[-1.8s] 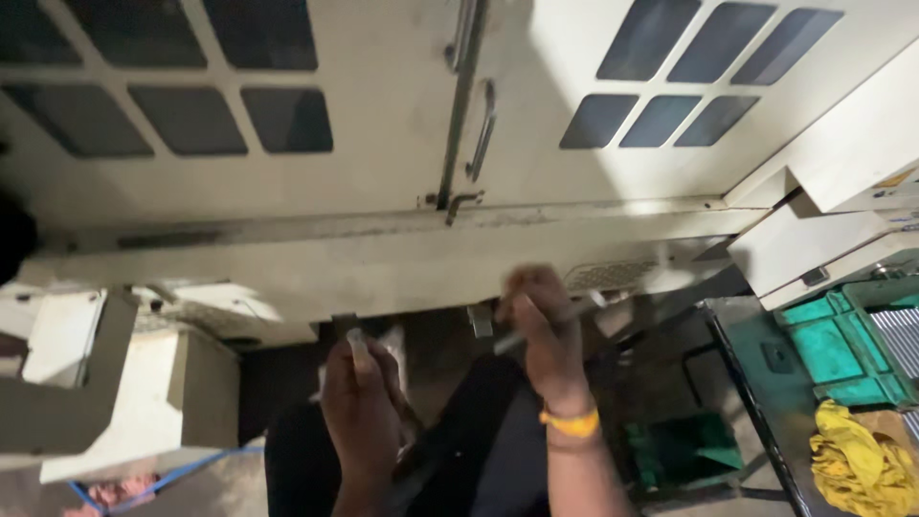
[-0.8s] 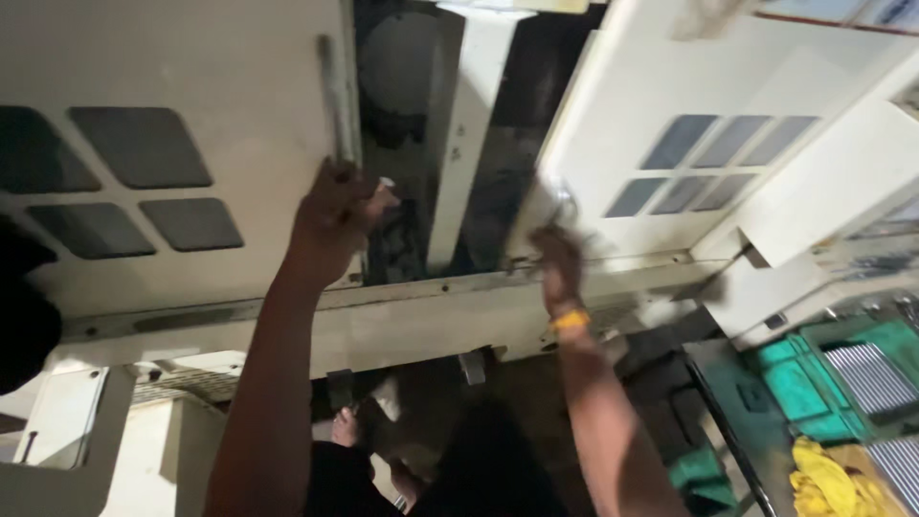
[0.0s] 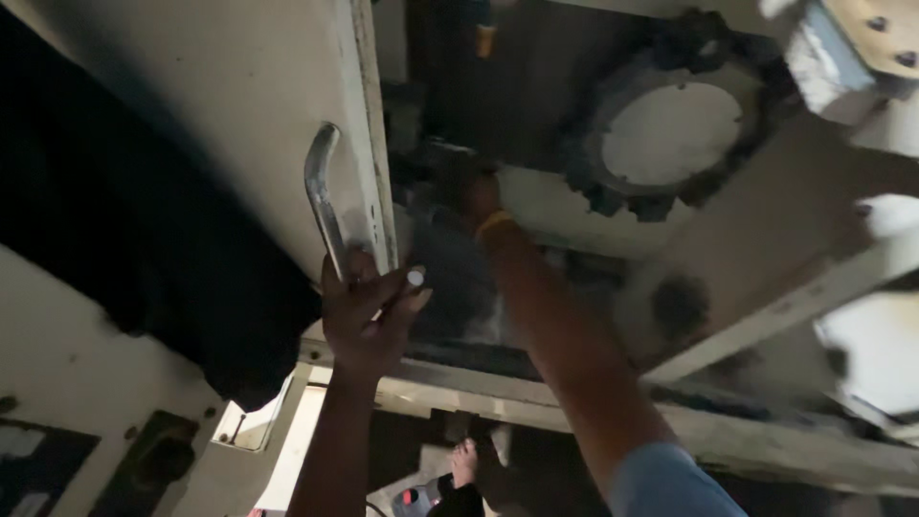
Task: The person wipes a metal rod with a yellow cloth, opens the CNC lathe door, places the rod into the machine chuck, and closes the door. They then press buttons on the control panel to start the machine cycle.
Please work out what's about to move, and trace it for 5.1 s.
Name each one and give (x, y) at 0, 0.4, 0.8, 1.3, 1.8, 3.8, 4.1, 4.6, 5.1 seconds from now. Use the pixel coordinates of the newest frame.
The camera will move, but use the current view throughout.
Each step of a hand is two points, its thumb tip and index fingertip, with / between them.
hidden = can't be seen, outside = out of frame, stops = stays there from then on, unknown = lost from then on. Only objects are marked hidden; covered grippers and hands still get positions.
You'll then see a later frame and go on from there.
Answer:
steel rod: (398, 299) (351, 282) (346, 275) (345, 273) (346, 261) hidden (764, 387) (807, 289) (832, 230)
steel rod: hidden (506, 159) (485, 149) (478, 148) (441, 141) hidden hidden hidden hidden
machined steel rod: (451, 148) (451, 148) (451, 148) (451, 148) (461, 146) outside outside outside hidden
sliding lathe door with warning stickers: (244, 129) (165, 70) stops
left hand: (427, 293)/(410, 272) (375, 276)/(368, 263) (364, 274)/(358, 255) (368, 272)/(358, 252) (367, 262)/(362, 246) unknown
right hand: (441, 168)/(448, 162) (540, 131)/(500, 115) (545, 137)/(487, 106) (453, 142)/(451, 128) (444, 135)/(450, 120) (791, 493)/(791, 441) (757, 408)/(768, 378) (875, 239)/(890, 223) (808, 233)/(819, 216)

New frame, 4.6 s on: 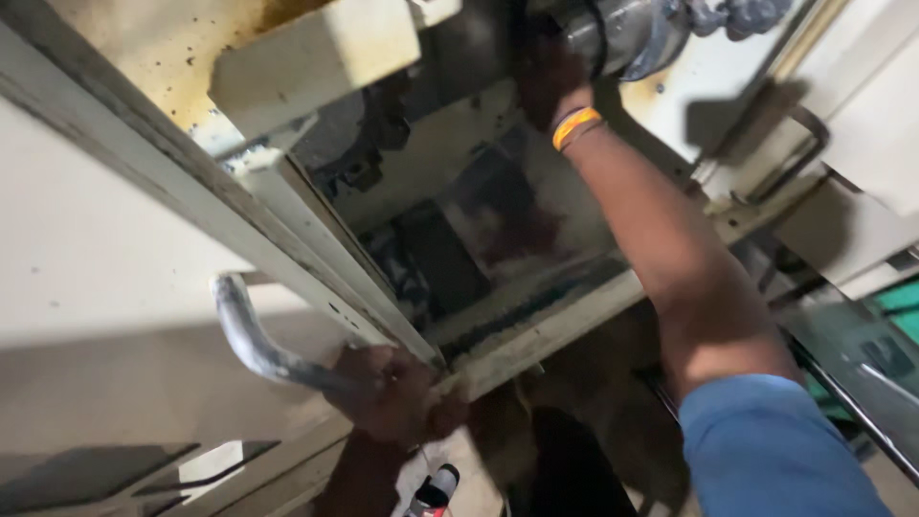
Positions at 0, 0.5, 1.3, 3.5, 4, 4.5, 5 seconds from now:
steel rod: (474, 186) (495, 88) hidden hidden hidden hidden hidden
sliding lathe door with windows and latch: (840, 93) (840, 93) (840, 93) hidden (486, 211) (467, 149) (500, 158)
sliding lathe door with warning stickers: (144, 366) (144, 366) (144, 366) (144, 366) (144, 366) (17, 319) (90, 287)
left hand: (457, 379)/(414, 380) (464, 390)/(447, 388) (443, 365)/(410, 408) outside (308, 464)/(228, 430) (445, 336)/(355, 267) (442, 308)/(432, 265)
right hand: (521, 78)/(521, 55) (479, 105)/(478, 81) (507, 75)/(501, 66) (494, 260)/(508, 236) (440, 336)/(449, 291) (394, 394)/(389, 332) (498, 362)/(502, 318)

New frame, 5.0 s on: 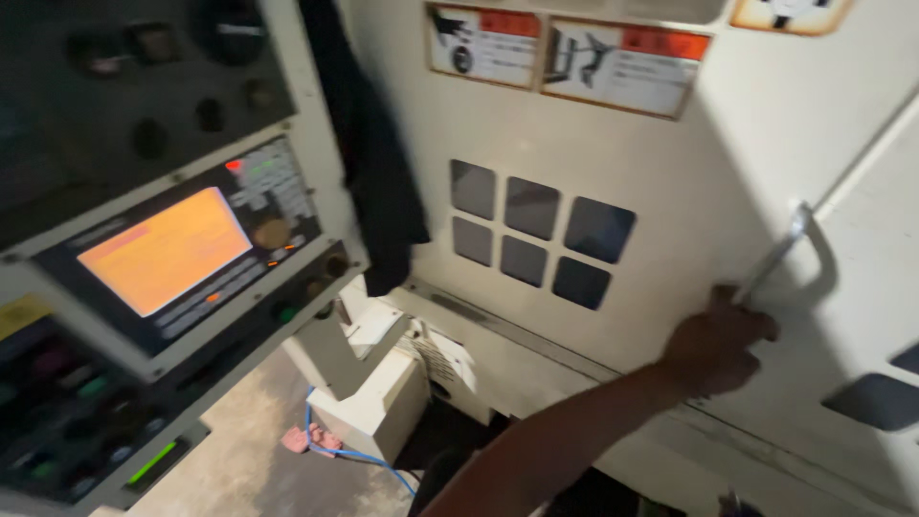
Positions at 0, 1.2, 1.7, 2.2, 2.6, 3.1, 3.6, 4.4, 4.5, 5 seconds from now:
left hand: (745, 365)/(769, 337) outside outside outside outside outside outside outside outside outside
right hand: (703, 463)/(739, 443) outside outside outside outside outside outside outside outside outside

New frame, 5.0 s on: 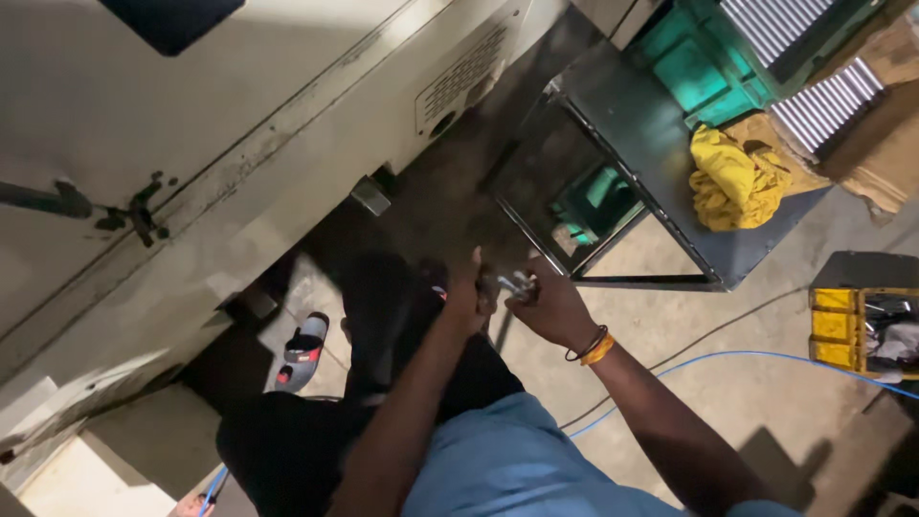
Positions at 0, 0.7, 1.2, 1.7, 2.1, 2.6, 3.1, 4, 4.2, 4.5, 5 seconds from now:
machined steel rod: (513, 289) (503, 291) (514, 293) (540, 248) (636, 182) outside (713, 44) hidden hidden hidden hidden
machined steel rod: (526, 283) (516, 282) (531, 297) (546, 247) (642, 186) outside (713, 42) hidden hidden hidden hidden
left hand: (475, 249)/(487, 270) (482, 254)/(500, 277) (486, 254)/(496, 274) (502, 256)/(516, 271) (504, 285)/(499, 297) (494, 276)/(491, 282) (495, 270)/(496, 277) (496, 273)/(494, 279) (501, 268)/(497, 275) (498, 274)/(495, 283) (490, 274)/(491, 290)
right hand: (510, 303)/(528, 281) (506, 295)/(510, 298) (502, 299)/(510, 308) (532, 258)/(542, 260) (632, 159)/(628, 176) outside (713, 41)/(702, 30) (714, 57)/(700, 43) (710, 61)/(702, 58) (700, 44)/(684, 18) (727, 25)/outside

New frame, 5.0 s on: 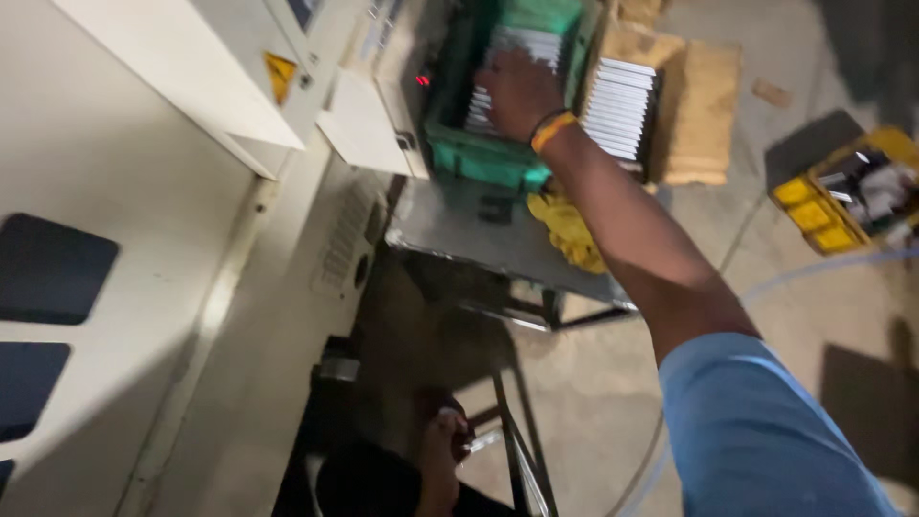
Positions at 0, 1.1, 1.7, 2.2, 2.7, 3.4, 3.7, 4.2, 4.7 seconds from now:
yellow cloth: (567, 227) (449, 410) (443, 424) (444, 431) (446, 420) (492, 367) (471, 352) (578, 224) (597, 239)
left hand: (451, 411)/(461, 424) (432, 411)/(452, 391) (416, 416)/(438, 385) (409, 417)/(431, 386) (425, 416)/(443, 394) (476, 377)/(493, 369) (480, 363)/(483, 347) (493, 397)/(498, 378) (445, 409)/(458, 407)
right hand: (488, 119)/(480, 88) (430, 404)/(451, 404) (416, 420)/(406, 385) (400, 389)/(424, 353) (425, 448)/(401, 400) (471, 347)/(486, 384) (474, 390)/(480, 335) (596, 227)/(600, 223) (609, 101)/(637, 92)

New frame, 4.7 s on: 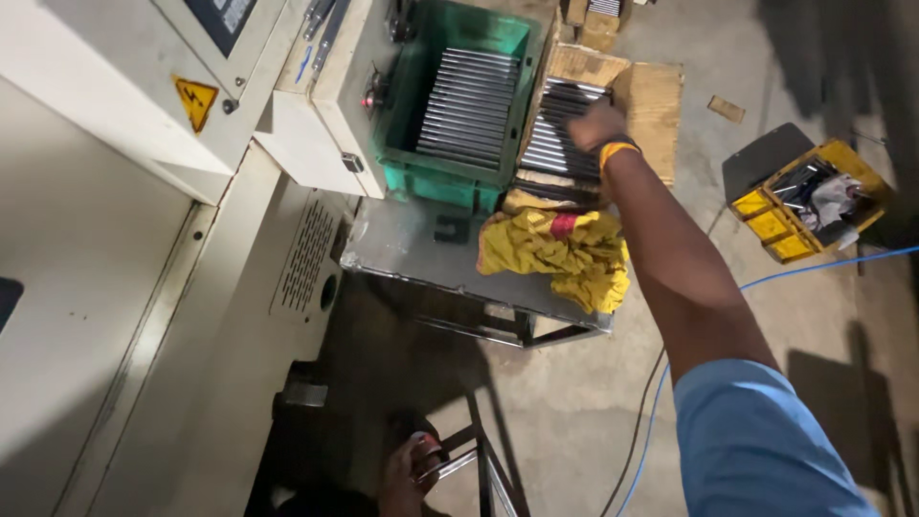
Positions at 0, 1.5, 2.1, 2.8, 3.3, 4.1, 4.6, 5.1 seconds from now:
right hand: (565, 117)/(592, 108) (611, 146)/(661, 133) (552, 153)/(578, 153) (550, 115)/(557, 114) (539, 134)/(551, 132) (569, 104)/(574, 128) (570, 106)/(577, 116) (572, 114)/(587, 119)

